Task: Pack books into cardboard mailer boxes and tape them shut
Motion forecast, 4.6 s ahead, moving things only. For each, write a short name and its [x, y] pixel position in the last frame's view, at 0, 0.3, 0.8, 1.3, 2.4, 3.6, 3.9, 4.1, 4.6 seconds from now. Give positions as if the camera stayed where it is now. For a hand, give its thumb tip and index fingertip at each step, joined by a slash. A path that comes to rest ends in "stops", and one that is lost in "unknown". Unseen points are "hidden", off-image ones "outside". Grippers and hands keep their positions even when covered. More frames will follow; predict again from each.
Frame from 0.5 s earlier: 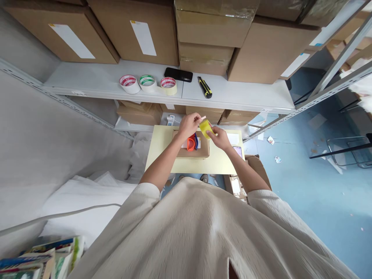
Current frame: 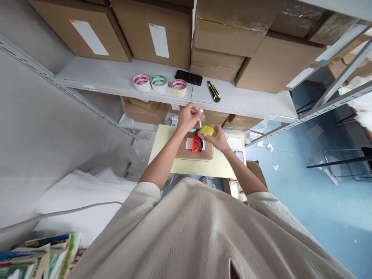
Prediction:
yellowish packing tape roll: [207, 133] [198, 134] [193, 144] [195, 144] [195, 145] [193, 143] [194, 134] [188, 135] [191, 126]
left hand: [200, 112]/[199, 110] [192, 111]/[190, 106] [190, 121]/[192, 117] [192, 124]/[194, 119] [190, 129]/[193, 124] [183, 125]/[184, 120] [191, 111]/[193, 102] [192, 110]/[194, 100] [187, 114]/[188, 105]
right hand: [203, 132]/[210, 128] [196, 136]/[202, 130] [198, 139]/[200, 144] [200, 140]/[203, 142] [200, 142]/[201, 142] [193, 153]/[193, 144] [187, 146]/[197, 123] [195, 132]/[195, 124] [192, 134]/[194, 133]

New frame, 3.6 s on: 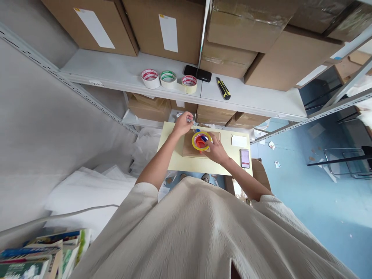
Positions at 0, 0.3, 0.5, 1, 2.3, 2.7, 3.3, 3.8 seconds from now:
yellowish packing tape roll: [202, 141] [205, 132] [199, 133] [202, 124] [202, 135] [205, 143] [201, 148] [201, 144]
left hand: [192, 123]/[193, 118] [203, 109]/[205, 99] [204, 108]/[206, 98] [199, 111]/[200, 102] [193, 113]/[195, 104] [198, 115]/[200, 105] [197, 124]/[200, 117] [194, 125]/[196, 119]
right hand: [202, 151]/[202, 142] [198, 144]/[208, 121] [208, 130]/[205, 122] [204, 132]/[204, 131] [204, 131]/[202, 134] unknown

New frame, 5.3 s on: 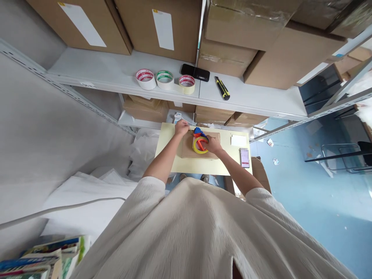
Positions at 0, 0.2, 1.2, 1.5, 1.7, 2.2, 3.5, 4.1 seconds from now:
yellowish packing tape roll: [201, 145] [203, 143] [215, 127] [219, 128] [220, 128] [221, 128] hidden hidden
orange and blue tape dispenser: [200, 137] [203, 135] [211, 136] [214, 136] [218, 137] [220, 135] [228, 148] [240, 164]
left hand: [189, 128]/[188, 124] [190, 128]/[188, 123] [197, 123]/[194, 119] [196, 123]/[191, 119] [198, 123]/[196, 121] [203, 128]/[208, 127] [204, 129]/[201, 127] [222, 139]/[217, 135]
right hand: [202, 143]/[204, 140] [205, 142]/[206, 135] [211, 140]/[213, 131] [213, 140]/[216, 131] [215, 140]/[218, 131] [217, 139]/[220, 131] [225, 153]/[229, 150] [225, 163]/[231, 160]

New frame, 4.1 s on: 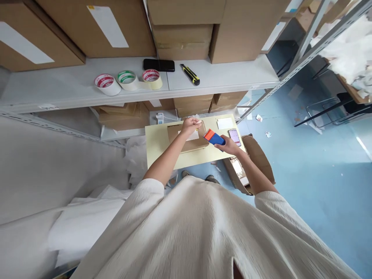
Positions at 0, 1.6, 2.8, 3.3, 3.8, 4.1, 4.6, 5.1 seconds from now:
yellowish packing tape roll: hidden [211, 161] [208, 162] [211, 149] [215, 157] [215, 157] [216, 154] [219, 160]
orange and blue tape dispenser: [214, 139] [212, 153] [209, 154] [212, 143] [215, 150] [215, 150] [216, 147] [218, 154]
cardboard mailer box with white label: [188, 136] [185, 138] [180, 144] [182, 139] [187, 136] [187, 134] [187, 130] [182, 130]
left hand: [205, 125]/[199, 122] [213, 133]/[210, 125] [204, 144]/[203, 136] [206, 139]/[206, 130] [209, 116]/[204, 116] [208, 141]/[208, 129] [209, 135]/[207, 123] [205, 135]/[204, 122]
right hand: [214, 147]/[219, 142] [212, 159]/[214, 157] [209, 159]/[210, 157] [212, 147]/[212, 147] [217, 156]/[216, 154] [217, 156]/[217, 154] [217, 153]/[217, 152] [220, 158]/[219, 157]

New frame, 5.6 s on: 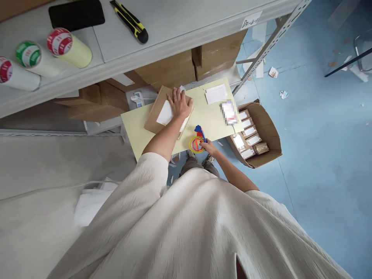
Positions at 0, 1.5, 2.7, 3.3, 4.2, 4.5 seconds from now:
yellowish packing tape roll: [198, 145] [204, 146] [214, 126] [217, 84] outside outside
orange and blue tape dispenser: [199, 137] [202, 139] [212, 113] [211, 58] outside outside
cardboard mailer box with white label: [169, 113] [166, 114] [165, 120] [167, 122] stops
left hand: [198, 104]/[191, 90] [196, 114]/[187, 98] [180, 109]/[175, 99] [159, 118]/[161, 109] [159, 122]/[157, 113] [160, 122]/[157, 113]
right hand: [199, 143]/[200, 141] [205, 145]/[204, 141] [212, 115]/[216, 118] [213, 66]/[218, 60] [211, 13]/outside [185, 90]/[183, 90]

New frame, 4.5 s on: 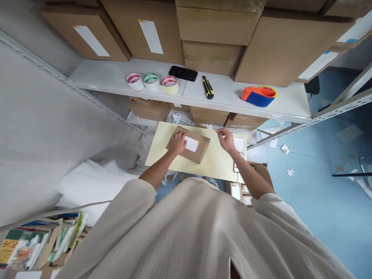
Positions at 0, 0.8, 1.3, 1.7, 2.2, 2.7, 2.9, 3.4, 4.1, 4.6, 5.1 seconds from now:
cardboard mailer box with white label: [189, 144] [189, 142] [189, 138] [189, 139] [188, 138] [185, 136] stops
white label sheet: [238, 144] [238, 144] [238, 144] [238, 144] [238, 144] [238, 144] [238, 144] [234, 142] [234, 142] [236, 140] [247, 145]
left hand: [186, 141]/[187, 134] [177, 127]/[175, 121] [174, 138]/[173, 130] [183, 145]/[185, 134] [184, 140]/[185, 134] [219, 144]/[225, 143] [223, 148]/[227, 147] [225, 148]/[225, 143] [227, 149]/[225, 143] [227, 147]/[228, 142] [241, 150]/[246, 147]
right hand: [217, 132]/[216, 131] [200, 135]/[208, 132] [199, 142]/[208, 135] [191, 146]/[196, 137] [205, 143]/[205, 141] [235, 151]/[233, 148] [238, 149]/[238, 145] [231, 145]/[235, 141] [230, 141]/[235, 140] [236, 141]/[241, 137] [254, 138]/[249, 144]

